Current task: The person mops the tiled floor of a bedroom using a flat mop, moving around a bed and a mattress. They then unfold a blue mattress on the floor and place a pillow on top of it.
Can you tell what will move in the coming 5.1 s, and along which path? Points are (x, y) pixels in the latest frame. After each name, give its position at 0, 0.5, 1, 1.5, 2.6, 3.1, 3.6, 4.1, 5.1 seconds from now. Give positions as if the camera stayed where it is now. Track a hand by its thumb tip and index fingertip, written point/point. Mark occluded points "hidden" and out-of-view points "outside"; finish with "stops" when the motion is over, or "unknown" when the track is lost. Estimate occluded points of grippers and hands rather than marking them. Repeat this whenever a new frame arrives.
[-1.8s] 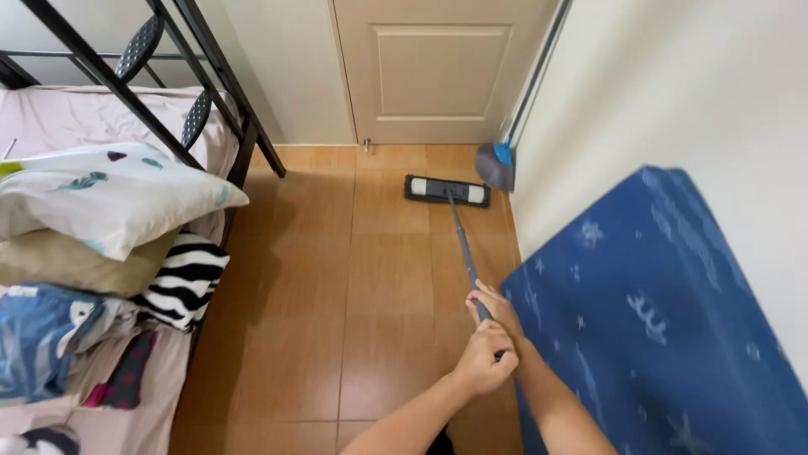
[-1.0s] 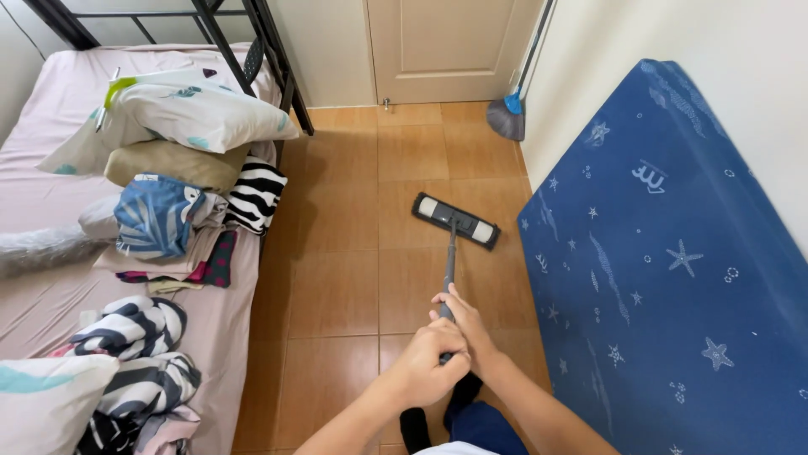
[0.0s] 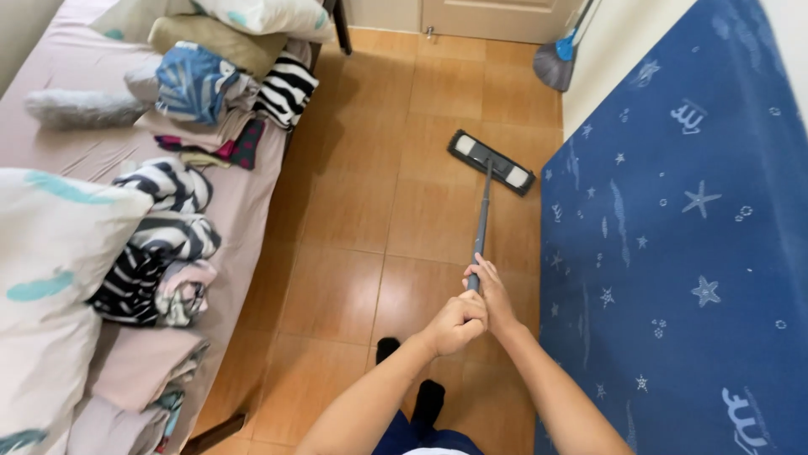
gray flat mop: (485, 201) (433, 272) (284, 362) (279, 337) (378, 147) (383, 141) (381, 92) (390, 33) outside
left hand: (480, 326)/(479, 332) (401, 411)/(395, 415) outside outside (380, 243)/(376, 255) (387, 236)/(383, 247) (381, 157)/(379, 167) (417, 67)/(414, 72) (442, 25)/(439, 30)
right hand: (476, 268)/(471, 257) (401, 329)/(410, 321) (261, 407)/(268, 398) (269, 394)/(274, 390) (375, 224)/(374, 217) (388, 208)/(379, 210) (380, 169)/(379, 164) (403, 104)/(402, 104) (418, 63)/(416, 60)

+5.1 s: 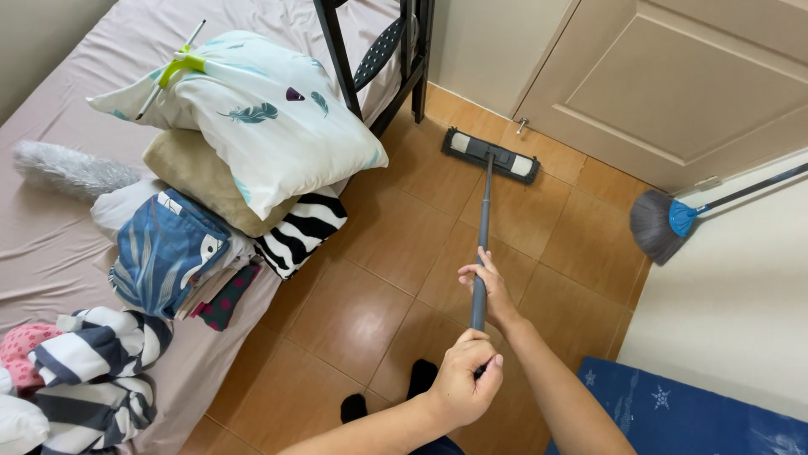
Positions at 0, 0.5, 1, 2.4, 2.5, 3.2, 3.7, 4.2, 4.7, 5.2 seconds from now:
gray flat mop: (486, 201) (492, 182) (483, 153) (459, 138) (459, 138) (438, 170) (363, 248) (278, 373) (330, 338) (316, 389)
left hand: (498, 360)/(489, 370) (505, 320)/(496, 331) (474, 255)/(469, 266) (474, 232)/(462, 221) (468, 233)/(460, 223) (443, 266)/(436, 272) (340, 370)/(333, 376) outside outside outside
right hand: (461, 280)/(460, 274) (467, 258)/(465, 252) (450, 215)/(446, 210) (459, 192)/(450, 184) (446, 204)/(451, 185) (419, 241)/(437, 212) (351, 310)/(367, 281) (278, 429)/(290, 399) (361, 373)/(354, 354) (326, 437)/(324, 405)

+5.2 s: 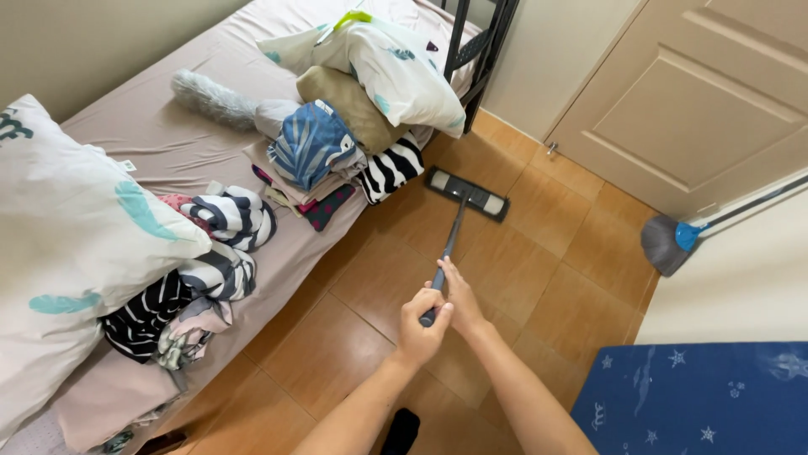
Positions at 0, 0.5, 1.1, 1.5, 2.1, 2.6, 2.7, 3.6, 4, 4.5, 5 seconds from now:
gray flat mop: (457, 222) (436, 238) (270, 379) outside (371, 406) (478, 312) (489, 305) (489, 409) outside (409, 442) (524, 335)
left hand: (448, 305)/(439, 314) (437, 306)/(425, 317) outside outside outside (447, 442)/(434, 446) (471, 429)/(458, 434) outside outside outside outside/(454, 449)
right hand: (434, 290)/(440, 261) (429, 280)/(431, 263) (250, 413)/(266, 388) outside (320, 446)/(337, 454) (436, 368)/(440, 369) (460, 344)/(460, 357) (433, 442)/(442, 449) outside outside (481, 379)/(479, 368)

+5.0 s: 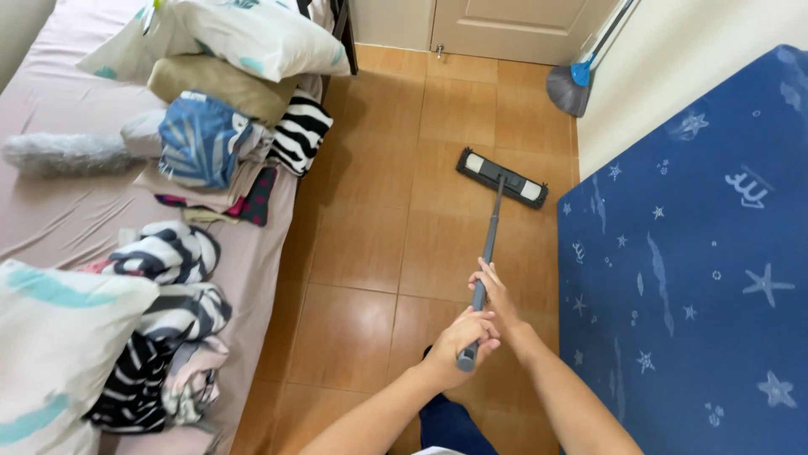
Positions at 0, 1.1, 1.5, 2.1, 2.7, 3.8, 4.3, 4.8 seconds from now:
gray flat mop: (494, 219) (533, 178) (496, 255) outside (495, 449) outside outside outside
left hand: (494, 345)/(484, 344) (518, 293)/(515, 290) (480, 394)/(483, 389) outside outside outside outside outside
right hand: (477, 283)/(470, 275) (499, 255)/(499, 252) (464, 316)/(472, 315) outside outside outside outside outside

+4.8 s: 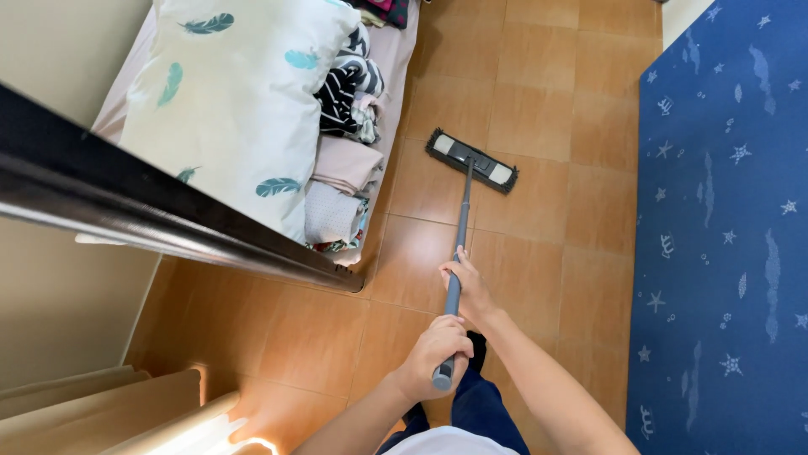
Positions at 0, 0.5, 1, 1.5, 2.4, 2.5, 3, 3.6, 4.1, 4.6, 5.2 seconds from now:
gray flat mop: (465, 206) (488, 139) (503, 117) (512, 102) (535, 26) (542, 19) (590, 0) (642, 7) (659, 7) (658, 12) (646, 28)
left hand: (463, 352)/(467, 354) (506, 272)/(512, 267) (523, 239)/(529, 233) (534, 212)/(542, 206) (555, 97)/(562, 89) (564, 86)/(571, 77) (625, 73)/(636, 63) (673, 56)/(682, 44) (692, 56)/(700, 46) (684, 62)/(690, 54) (675, 71)/(683, 64)
right hand: (443, 273)/(442, 270) (472, 220)/(468, 217) (484, 201)/(480, 197) (493, 187)/(487, 180) (510, 112)/(504, 105) (517, 101)/(512, 95) (556, 78)/(555, 75) (595, 77)/(592, 67) (621, 81)/(618, 58) (616, 83)/(615, 65) (598, 92)/(590, 81)

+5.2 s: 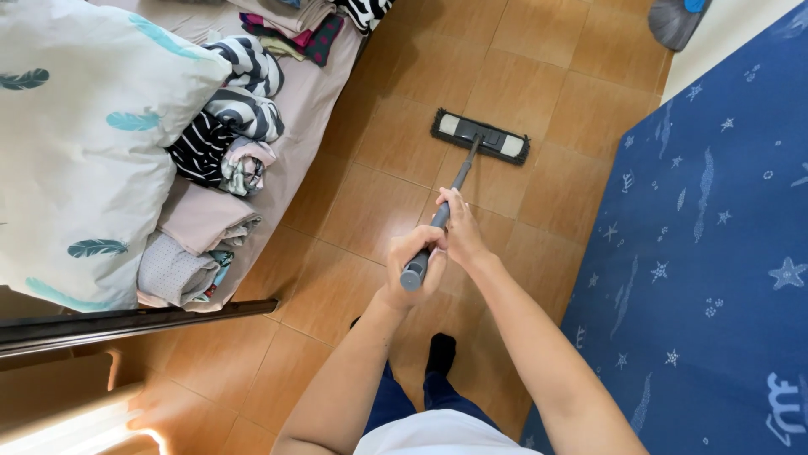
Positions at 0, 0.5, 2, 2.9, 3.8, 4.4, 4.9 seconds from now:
gray flat mop: (466, 166) (454, 201) (383, 291) (486, 233) (221, 388) (128, 397) (160, 342)
left hand: (438, 248)/(442, 245) (436, 289)/(442, 282) (292, 407)/(286, 406) (427, 343)/(433, 342) outside outside outside
right hand: (443, 208)/(436, 194) (446, 222)/(438, 229) (353, 303)/(360, 313) (466, 269)/(460, 266) (228, 392)/(235, 371) (175, 415)/(178, 399) (201, 368)/(202, 355)

